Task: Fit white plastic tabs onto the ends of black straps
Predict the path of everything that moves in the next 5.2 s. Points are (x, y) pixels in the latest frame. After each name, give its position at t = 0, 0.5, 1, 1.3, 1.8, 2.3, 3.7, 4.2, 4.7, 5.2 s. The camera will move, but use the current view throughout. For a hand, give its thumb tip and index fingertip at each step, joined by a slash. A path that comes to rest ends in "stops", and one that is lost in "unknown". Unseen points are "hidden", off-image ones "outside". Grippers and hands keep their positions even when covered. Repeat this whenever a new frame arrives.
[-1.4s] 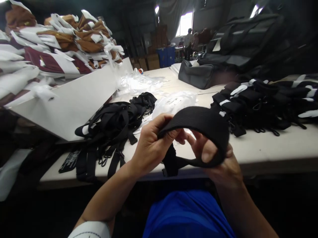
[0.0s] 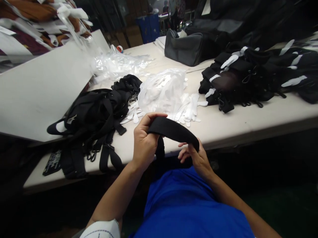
black webbing strap: (171, 130) (167, 137) (155, 135) (156, 139) (193, 156) (195, 150) hidden (193, 147) (179, 155) (172, 160)
white plastic tab: hidden hidden hidden hidden hidden hidden (199, 92) (178, 143) (170, 152) (169, 152)
left hand: (165, 125)/(166, 117) (167, 112)/(170, 110) (138, 109)/(136, 104) (138, 113)/(141, 104) (199, 198)/(209, 194) (181, 176)/(185, 161) unknown
right hand: (188, 144)/(184, 143) (177, 152)/(175, 168) (177, 151)/(173, 161) (178, 160)/(169, 145) (188, 132)/(185, 130) (192, 138)/(190, 129) (197, 91)/(197, 94) (178, 142)/(179, 144) (185, 164)/(180, 151) (184, 160)/(184, 156)

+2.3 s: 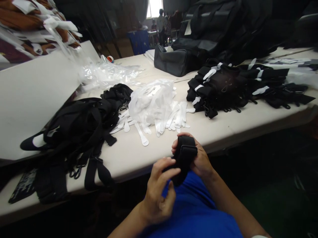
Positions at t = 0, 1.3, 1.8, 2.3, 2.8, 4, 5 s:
black webbing strap: (184, 156) hidden (183, 153) (170, 162) (164, 168) (172, 194) (172, 194)
white plastic tab: hidden (186, 100) (169, 151) (162, 160) (161, 161) (174, 175) (173, 178)
right hand: (182, 144)/(180, 136) (184, 100)/(185, 102) (169, 150)/(170, 151) (176, 171)/(171, 158) (176, 167)/(176, 163) (178, 177)/(178, 180) (171, 174)/(171, 175)

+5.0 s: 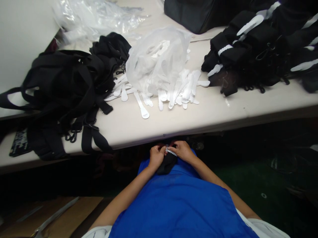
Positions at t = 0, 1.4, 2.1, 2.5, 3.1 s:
right hand: (169, 147)/(169, 148) (171, 147)/(170, 147) (171, 147)/(174, 150) stops

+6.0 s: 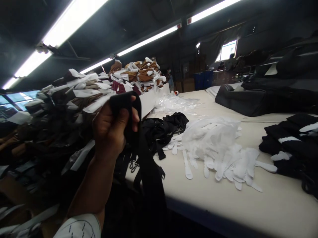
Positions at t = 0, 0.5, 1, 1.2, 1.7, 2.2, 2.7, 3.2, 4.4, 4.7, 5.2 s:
black webbing strap: (142, 149) (181, 163) (210, 174) (212, 156) (200, 180) (214, 193) (201, 175) (187, 162) (181, 161) (180, 160) (192, 186)

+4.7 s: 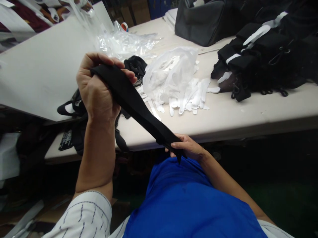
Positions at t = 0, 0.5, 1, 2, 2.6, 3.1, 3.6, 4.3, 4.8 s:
black webbing strap: (137, 109) (156, 129) (161, 132) (187, 153) (176, 155) (177, 155) (178, 154) (177, 153) (189, 142)
white plastic tab: hidden hidden hidden hidden hidden hidden (202, 81) (203, 85) (186, 111)
right hand: (171, 145)/(164, 141) (173, 150)/(163, 146) (167, 146)/(165, 148) (192, 128)/(194, 126) (209, 87)/(208, 86) (205, 85)/(207, 86) (201, 83)/(201, 90) (202, 86)/(203, 82) (187, 115)/(185, 122)

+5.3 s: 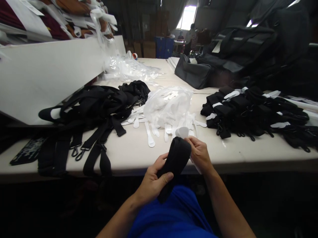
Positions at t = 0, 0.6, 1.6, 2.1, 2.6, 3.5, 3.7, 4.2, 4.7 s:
black webbing strap: (174, 165) (177, 153) hidden hidden (178, 200) (170, 197) (169, 196) (169, 197) (173, 192)
white plastic tab: (185, 136) (186, 168) hidden hidden (182, 186) (176, 184) (176, 185) (175, 185) hidden
left hand: (174, 173)/(177, 161) (182, 156)/(183, 150) unknown

